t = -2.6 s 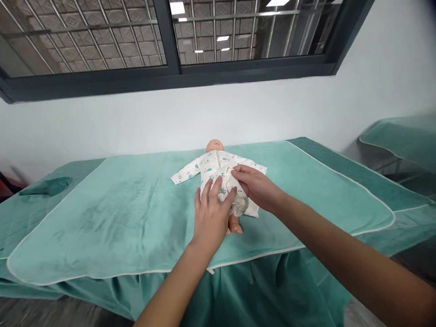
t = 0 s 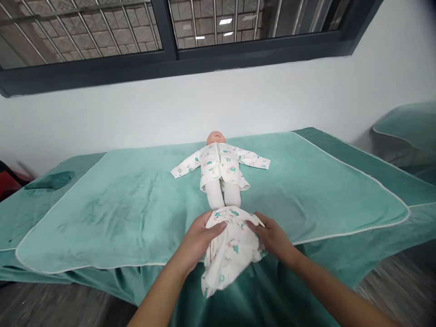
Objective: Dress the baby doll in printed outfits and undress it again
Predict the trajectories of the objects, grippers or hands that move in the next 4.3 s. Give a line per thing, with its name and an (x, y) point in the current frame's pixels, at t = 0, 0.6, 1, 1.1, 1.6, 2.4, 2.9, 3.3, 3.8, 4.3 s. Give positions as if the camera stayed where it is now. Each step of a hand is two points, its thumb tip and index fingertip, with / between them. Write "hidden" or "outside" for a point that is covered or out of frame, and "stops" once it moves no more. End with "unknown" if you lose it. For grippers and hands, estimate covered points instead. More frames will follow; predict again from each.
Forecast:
white printed baby pants: (229, 245) (240, 224) (240, 208) (239, 208) (247, 212) (242, 205) (237, 198) (226, 194) (222, 200) (217, 206)
left hand: (226, 221)/(230, 215) (246, 203)/(248, 193) (240, 176)/(238, 178) (242, 179)/(239, 179) (245, 200)/(245, 185) (238, 192)/(239, 179) (231, 183)/(229, 179) (221, 170)/(216, 172) (214, 184)/(211, 181) (211, 182)/(210, 182)
right hand: (245, 223)/(247, 228) (252, 191)/(250, 198) (245, 176)/(241, 183) (246, 177)/(241, 184) (252, 181)/(246, 184) (247, 172)/(245, 174) (252, 177)/(247, 172) (234, 180)/(227, 173) (220, 177)/(218, 178) (214, 192)/(210, 190)

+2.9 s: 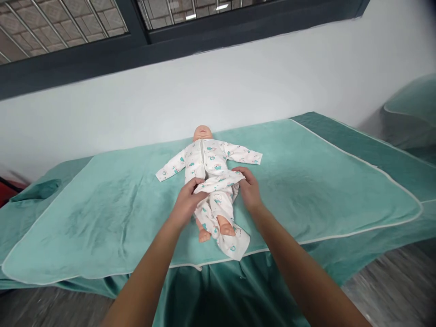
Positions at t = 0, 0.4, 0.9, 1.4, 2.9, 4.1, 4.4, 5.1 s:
white printed baby pants: (219, 207) (202, 207) (196, 215) (194, 220) (200, 232) (193, 226) (194, 227) (190, 227)
baby doll: (208, 169) (208, 169) (208, 169) (208, 169) (201, 178) (190, 184) (187, 185) (178, 187)
left hand: (209, 192)/(208, 187) (193, 180)/(191, 181) (187, 197)/(186, 191) (184, 194)/(187, 192) (180, 240)/(187, 226) (178, 208)/(181, 205) (177, 233)/(178, 210) (175, 218)/(174, 212)
right hand: (238, 180)/(233, 174) (211, 189)/(204, 181) (193, 189)/(192, 189) (189, 204)/(187, 201) (201, 210)/(198, 209) (193, 221)/(191, 215) (191, 214)/(195, 210) (191, 229)/(188, 216)

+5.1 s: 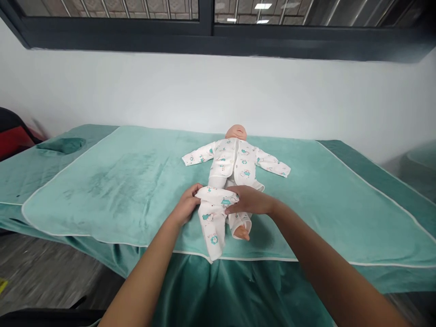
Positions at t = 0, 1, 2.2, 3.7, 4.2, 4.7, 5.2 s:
white printed baby pants: (221, 213) (222, 204) (225, 201) (223, 208) (230, 192) stops
white printed baby shirt: (234, 161) (234, 161) (241, 155) (242, 149) stops
left hand: (206, 201)/(205, 195) (207, 186)/(209, 178) (204, 186)/(208, 183) (204, 187)/(202, 188) (214, 166)/(213, 168) (216, 156)/(215, 157) (217, 155)/(219, 152)
right hand: (225, 214)/(220, 202) (228, 185)/(227, 188) (244, 171)/(244, 173) (247, 205)/(252, 208) (250, 165)/(253, 168) (248, 151)/(250, 160) (253, 150)/(250, 151)

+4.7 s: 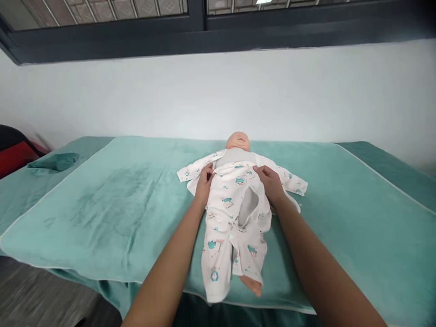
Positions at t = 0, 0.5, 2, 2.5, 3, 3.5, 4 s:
left hand: (215, 172)/(214, 173) (216, 172)/(219, 167) (220, 182)/(220, 178) (220, 176)/(216, 178) (217, 175)/(219, 171) (214, 163)/(214, 167) (219, 161)/(219, 162)
right hand: (254, 167)/(257, 176) (261, 166)/(257, 165) (258, 182)/(261, 181) (256, 179)/(261, 176) (258, 173)/(257, 171) (243, 153)/(248, 156) (248, 155)/(247, 157)

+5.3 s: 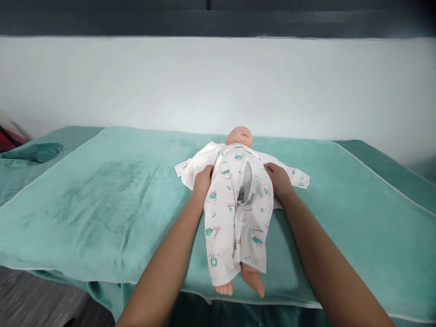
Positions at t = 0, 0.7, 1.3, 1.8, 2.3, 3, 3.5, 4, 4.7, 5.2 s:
white printed baby pants: (237, 209) (233, 212) (244, 213) (246, 213) (243, 210) (244, 228) (240, 235) (265, 264) (258, 271) (253, 287)
left hand: (217, 175)/(218, 171) (225, 173)/(226, 174) (223, 169)/(221, 169) (221, 167)/(221, 166) unknown
right hand: (261, 169)/(259, 173) (257, 182)/(252, 176) (257, 175)/(252, 168) (253, 174)/(256, 179) (256, 174)/(252, 172) (277, 246)/(277, 235) (266, 279)/(263, 273) (298, 317)/(293, 311) (268, 313)/(258, 298) (248, 319)/(242, 324)

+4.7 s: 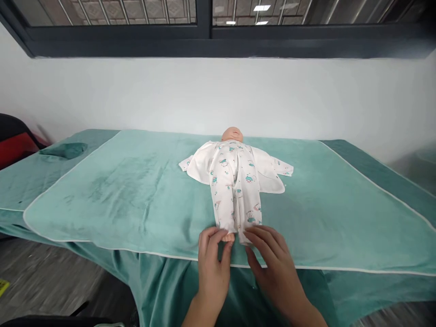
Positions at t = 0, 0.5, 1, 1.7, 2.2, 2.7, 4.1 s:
white printed baby pants: (236, 191) (231, 192) (232, 197) (230, 186) (230, 186) (225, 198) (225, 198)
white printed baby shirt: (262, 165) (262, 165) (262, 165) (262, 165) (263, 171) (263, 169) (245, 154)
left hand: (226, 242)/(229, 234) (223, 252)/(234, 249) (209, 189)/(213, 185) (228, 193)/(227, 181) (224, 189)/(224, 184) (212, 185)/(213, 189) unknown
right hand: (252, 249)/(244, 236) (237, 251)/(233, 251) (258, 196)/(251, 192) (251, 195)/(248, 196) (268, 200)/(269, 203) (261, 198)/(251, 194) (231, 164)/(228, 168)

